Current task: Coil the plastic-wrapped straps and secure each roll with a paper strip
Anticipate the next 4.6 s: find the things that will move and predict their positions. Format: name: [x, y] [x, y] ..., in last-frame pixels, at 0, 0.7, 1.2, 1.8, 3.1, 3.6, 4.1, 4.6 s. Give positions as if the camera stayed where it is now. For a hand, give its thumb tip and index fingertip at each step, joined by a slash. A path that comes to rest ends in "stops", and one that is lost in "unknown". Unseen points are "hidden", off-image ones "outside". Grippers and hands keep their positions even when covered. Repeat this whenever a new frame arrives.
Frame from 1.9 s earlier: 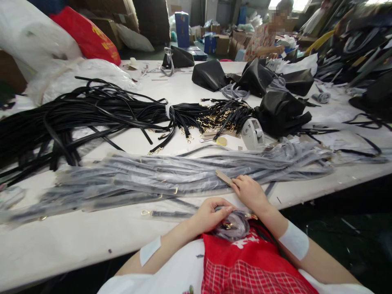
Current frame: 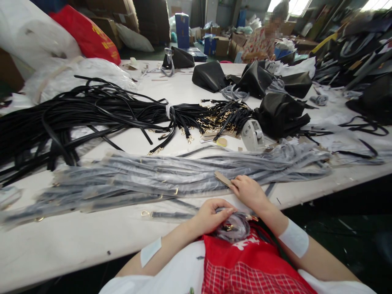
coiled plastic-wrapped strap: [234, 227] [234, 227] [234, 227] [243, 233] [247, 233] [240, 226] [235, 227] [233, 233]
white paper strip: hidden hidden [237, 168] hidden hidden [236, 180] [259, 228] [255, 225]
left hand: [236, 210]/[237, 213] [237, 210]/[237, 214] [235, 207]/[236, 212] [244, 222]/[248, 224] [247, 228]/[250, 230] [239, 210]/[240, 214] [235, 201]/[237, 208] [237, 204]/[241, 213]
right hand: [231, 185]/[232, 186] [230, 184]/[233, 187] [244, 174]/[240, 171] [229, 207]/[224, 202] [231, 200]/[230, 201] [247, 187]/[241, 186] [251, 227]/[259, 233] [236, 218]/[236, 217]

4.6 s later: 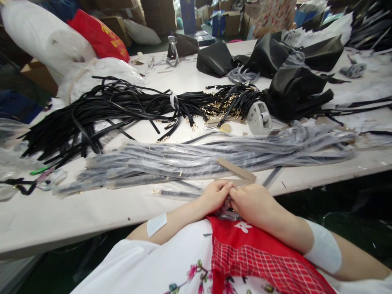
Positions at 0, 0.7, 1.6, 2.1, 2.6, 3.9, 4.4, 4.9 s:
coiled plastic-wrapped strap: [229, 209] [237, 208] [246, 221] [243, 204] [239, 201] [229, 192] [234, 195] [235, 183]
white paper strip: [249, 202] [244, 199] [244, 200] [245, 190] [241, 186] [231, 185] [237, 189] [235, 176]
left hand: [233, 183]/[238, 193] [237, 190]/[240, 196] [247, 206]/[240, 212] [244, 191]/[246, 196] [241, 190]/[238, 186] [234, 180]/[232, 180] [240, 185]/[240, 183] [237, 170]/[236, 169]
right hand: [233, 197]/[234, 196] [247, 207]/[251, 212] [246, 194]/[249, 203] [243, 183]/[242, 189] [240, 184]/[238, 190] [271, 121]/[272, 120] [275, 127]/[275, 132] [276, 134]/[276, 141]

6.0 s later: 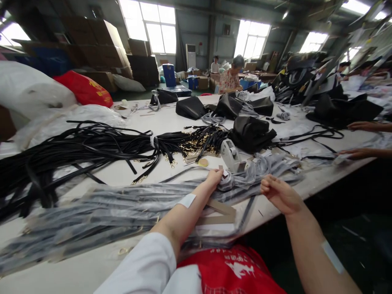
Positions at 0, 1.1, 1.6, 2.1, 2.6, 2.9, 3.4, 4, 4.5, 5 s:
coiled plastic-wrapped strap: [225, 180] [224, 189] [239, 192] [245, 193] [241, 199] [239, 203] [239, 203] [234, 199] [237, 209] [237, 209]
white paper strip: [224, 173] [226, 179] [244, 186] [245, 191] [244, 199] [243, 198] [241, 196] [237, 184] [241, 190] [243, 190]
left hand: [224, 169]/[222, 169] [224, 179]/[223, 174] [239, 207]/[249, 193] [245, 205]/[255, 195] [242, 214]/[254, 202] [244, 215]/[255, 205] [242, 203]/[240, 192] [230, 188]/[236, 184] [241, 196]/[237, 192] [243, 195]/[241, 192]
right hand: [265, 181]/[267, 186] [229, 185]/[235, 192] [235, 191]/[232, 189] [236, 190]/[236, 191] [251, 190]/[244, 179] [241, 191]/[239, 194] [243, 185]/[240, 195] [260, 175]/[256, 177] [245, 188]/[239, 186] [244, 192]/[240, 189]

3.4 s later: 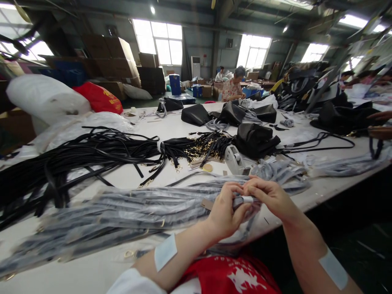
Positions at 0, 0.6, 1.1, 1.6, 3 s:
coiled plastic-wrapped strap: [245, 206] [240, 202] [243, 212] [243, 212] [250, 219]
white paper strip: [247, 199] [243, 187] [247, 194] [249, 194] [250, 205]
left hand: [248, 206]/[245, 195] [236, 191]/[242, 188] [247, 199]/[243, 196] [249, 198]/[247, 195] [254, 207]/[253, 205]
right hand: [248, 189]/[246, 198] [265, 180]/[261, 181] [250, 191]/[244, 190] [250, 195]/[246, 193] [265, 193]/[260, 186]

